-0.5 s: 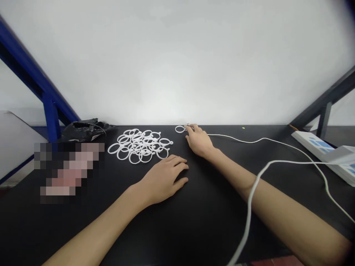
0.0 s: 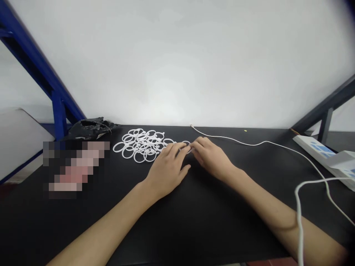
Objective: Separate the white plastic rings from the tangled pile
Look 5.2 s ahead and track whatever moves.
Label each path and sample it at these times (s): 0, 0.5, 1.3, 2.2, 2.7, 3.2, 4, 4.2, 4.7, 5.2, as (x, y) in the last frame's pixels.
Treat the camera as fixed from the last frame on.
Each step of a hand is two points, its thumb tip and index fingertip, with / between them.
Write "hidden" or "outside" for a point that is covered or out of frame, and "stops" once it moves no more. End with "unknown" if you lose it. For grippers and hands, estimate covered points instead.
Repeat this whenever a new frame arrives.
white plastic ring: (186, 147) (185, 159) (170, 141) hidden hidden hidden hidden hidden hidden hidden
left hand: (188, 164)/(190, 150) (189, 165)/(189, 150) (173, 144)/(172, 132) (188, 176)/(190, 166) (187, 173)/(189, 164) (186, 172)/(188, 164) (186, 173)/(188, 164) (186, 173)/(188, 165) (186, 171)/(188, 162) (163, 139)/(152, 129)
right hand: (193, 151)/(189, 148) (193, 163)/(189, 160) (195, 155)/(192, 148) (198, 157)/(198, 150) stops

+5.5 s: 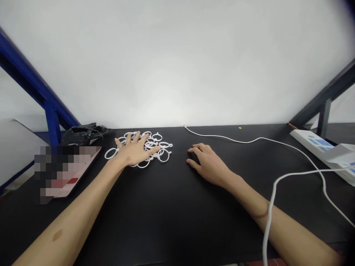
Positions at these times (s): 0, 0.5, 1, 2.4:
left hand: (158, 147)/(148, 134) (151, 150)/(144, 135) (153, 144)/(146, 133) (151, 156)/(145, 138)
right hand: (189, 160)/(189, 152) (189, 160)/(189, 152) (189, 160)/(188, 152) (158, 162)/(162, 148)

